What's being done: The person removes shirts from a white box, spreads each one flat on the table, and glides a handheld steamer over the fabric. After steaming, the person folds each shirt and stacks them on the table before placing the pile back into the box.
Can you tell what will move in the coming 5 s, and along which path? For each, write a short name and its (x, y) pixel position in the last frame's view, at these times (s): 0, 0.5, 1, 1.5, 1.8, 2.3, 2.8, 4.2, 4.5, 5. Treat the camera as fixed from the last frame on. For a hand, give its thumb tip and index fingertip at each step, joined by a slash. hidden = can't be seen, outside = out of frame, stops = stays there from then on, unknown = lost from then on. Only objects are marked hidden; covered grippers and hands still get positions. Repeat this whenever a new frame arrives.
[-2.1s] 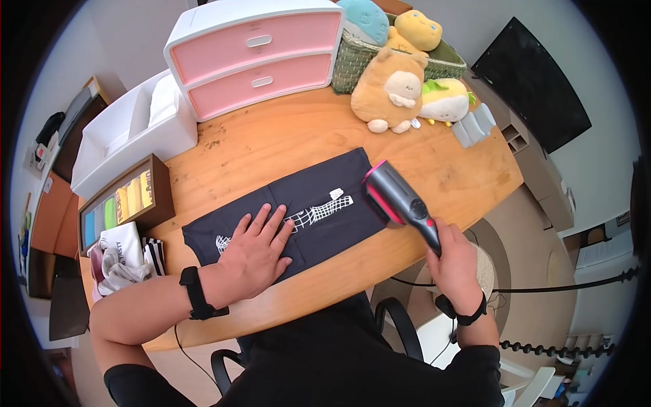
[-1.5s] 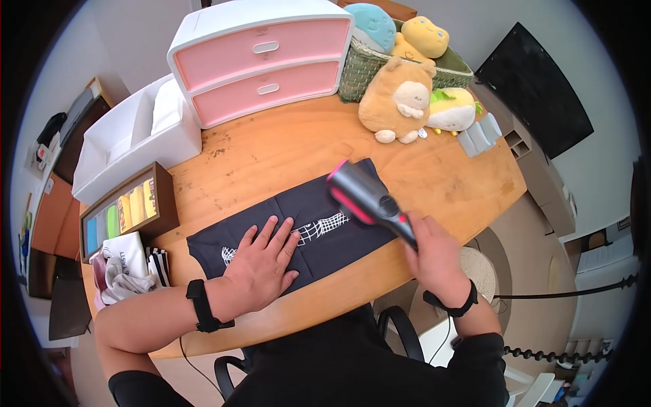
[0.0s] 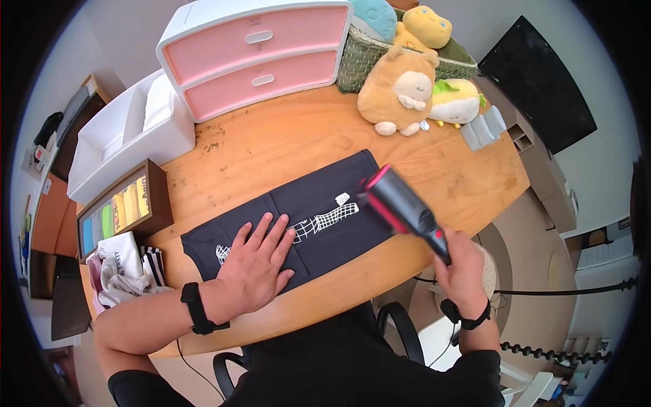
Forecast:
gray and pink handheld steamer: (405, 207) (416, 202) (335, 223) (372, 174) (330, 179) (235, 221) (206, 221) (304, 220) (266, 233) (283, 211)
left hand: (288, 272)/(287, 231) (288, 272)/(288, 231) (288, 274)/(288, 233) (290, 272)/(288, 232) (270, 277)/(258, 234) (215, 277)/(195, 244) (205, 281)/(188, 256) (222, 330)/(220, 322) (248, 302)/(248, 285) (259, 281)/(240, 243)
right hand: (436, 257)/(441, 225) (447, 248)/(449, 219) (397, 262)/(387, 222) (413, 224)/(413, 190) (381, 223)/(376, 188) (304, 245)/(279, 211) (276, 241)/(246, 210) (367, 252)/(348, 221) (336, 259)/(314, 227) (349, 245)/(332, 210)

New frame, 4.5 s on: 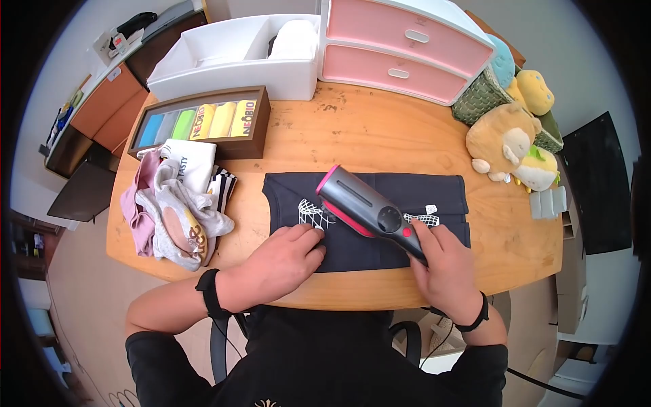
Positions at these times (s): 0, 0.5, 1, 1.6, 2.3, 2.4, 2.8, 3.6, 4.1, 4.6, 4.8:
gray and pink handheld steamer: (366, 209) (389, 196) (426, 196) (472, 198) (476, 245) (490, 245) (489, 243) (476, 208) (486, 240) (448, 237) (419, 224)
left hand: (311, 266)/(321, 250) (330, 250)/(330, 207) (359, 244)/(360, 201) (377, 241)/(378, 194) unknown
right hand: (416, 258)/(417, 221) (430, 250)/(434, 214) (450, 249)/(460, 219) (481, 250)/(493, 225) (483, 296)/(498, 273) (493, 294)/(507, 273) (489, 293)/(505, 271) (483, 264)/(497, 238) (488, 290)/(504, 267) (467, 293)/(479, 265) (445, 278)/(456, 247)

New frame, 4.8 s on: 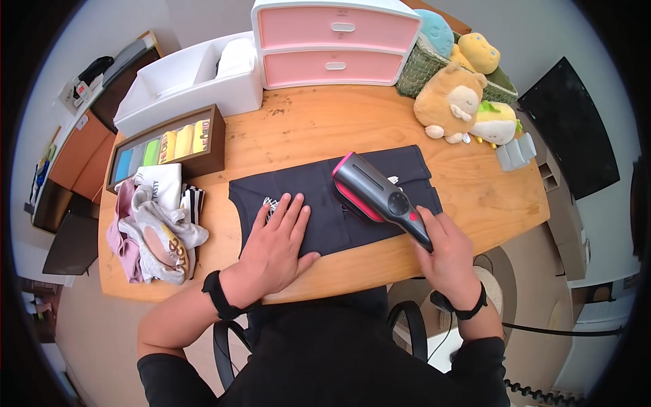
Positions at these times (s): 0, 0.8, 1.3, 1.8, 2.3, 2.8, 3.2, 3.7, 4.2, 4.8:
gray and pink handheld steamer: (377, 194) (344, 201) (282, 230) (323, 186) (362, 167) (429, 161) (466, 180) (482, 182) (485, 177) (485, 177)
navy printed shirt: (330, 207) (330, 207) (330, 207) (330, 207) (330, 207) (330, 207) (330, 207) (341, 218) (345, 217) (320, 218)
left hand: (315, 256)/(302, 206) (265, 310)/(252, 264) (263, 312)/(250, 266) (265, 306)/(250, 268) (318, 246)/(312, 208) (326, 220)/(316, 183) (349, 205)/(336, 184) (408, 154)/(402, 143) (411, 156)/(410, 149) (362, 159)/(374, 158)
right hand: (418, 242)/(420, 208) (388, 247)/(382, 210) (343, 261)/(322, 226) (369, 233)/(362, 194) (399, 217)/(402, 182) (450, 210)/(458, 181) (478, 222)/(487, 208) (493, 215)/(499, 207) (417, 176)/(427, 164) (394, 223)/(395, 208)

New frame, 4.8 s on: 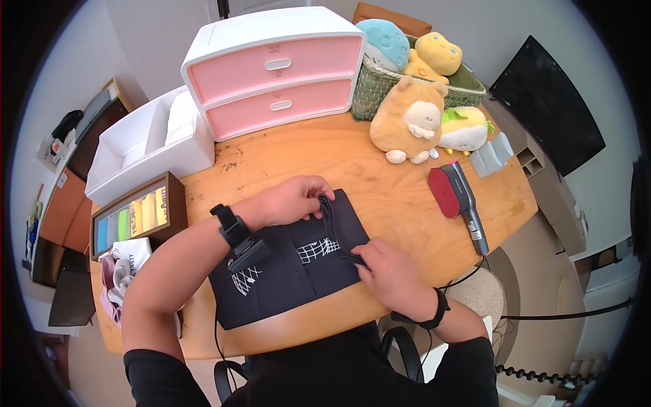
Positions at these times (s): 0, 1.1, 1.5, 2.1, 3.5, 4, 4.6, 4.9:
navy printed shirt: (293, 260) (295, 262) (297, 262) (289, 258) (320, 239) (325, 253) stops
left hand: (318, 207)/(331, 201) (322, 205)/(314, 205) (312, 200)/(307, 191) (240, 310)/(230, 302) (308, 274)/(301, 257) (276, 266)/(261, 248) (287, 239)/(291, 234) (288, 242)/(288, 243)
right hand: (357, 269)/(356, 254) (353, 287)/(345, 273) (357, 245)/(340, 215) (312, 222)/(297, 205) (323, 211)/(307, 200) (356, 229)/(347, 204) (366, 240)/(359, 234) (367, 246)/(361, 240)

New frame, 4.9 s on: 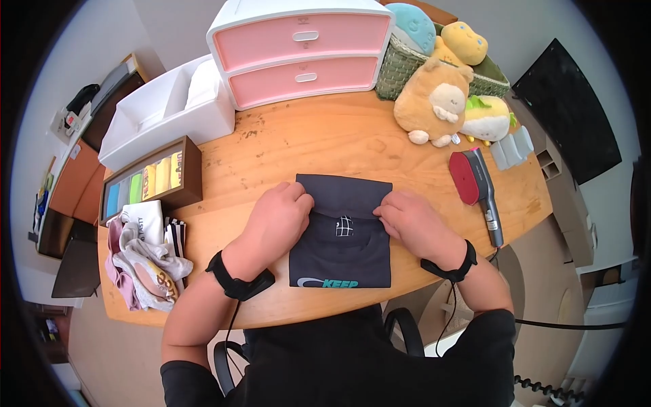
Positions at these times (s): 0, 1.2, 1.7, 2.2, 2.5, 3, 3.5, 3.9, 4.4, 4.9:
navy printed shirt: (342, 231) (343, 232) (343, 222) (344, 202) (345, 203) (346, 201) (344, 194) (329, 113) stops
light gray sleeveless shirt: (148, 269) (148, 269) (148, 269) (148, 269) (148, 269) (148, 269) (148, 269) (148, 269) (148, 269) (112, 292)
left hand: (305, 212)/(304, 212) (312, 243)/(307, 204) (299, 259)/(302, 248) (304, 170)/(292, 165) (305, 211)/(293, 216) (315, 194)/(302, 171) (315, 181)/(305, 176) (293, 94)/(288, 96) (309, 124)/(298, 110) (151, 246)/(129, 228)
right hand: (384, 223)/(379, 215) (384, 288)/(371, 254) (386, 262)/(379, 252) (394, 188)/(394, 182) (385, 221)/(388, 222) (390, 195)/(392, 171) (376, 182)/(375, 171) (352, 99)/(352, 92) (343, 108)/(346, 90) (309, 207)/(300, 192)

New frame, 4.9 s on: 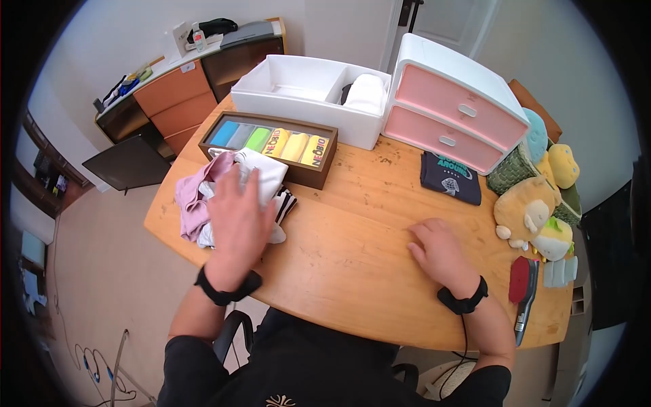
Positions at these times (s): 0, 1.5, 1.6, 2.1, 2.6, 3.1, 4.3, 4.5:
light gray sleeveless shirt: (216, 219) (419, 262) (436, 252) (397, 268) (388, 271) (365, 279) (406, 267) (404, 267)
left hand: (265, 200)/(256, 172) (302, 240)/(305, 220) (335, 260)/(339, 239) (385, 253)/(375, 228) (360, 253)/(366, 220) (335, 244)/(339, 218) (339, 268)/(346, 252) (333, 278)/(346, 265)
right hand: (413, 247)/(413, 232) (452, 241)/(449, 233) (465, 233)/(466, 224) (390, 315)/(380, 290) (422, 339)/(427, 336) (410, 286)/(420, 271) (448, 319)/(458, 306) (435, 343)/(439, 330)

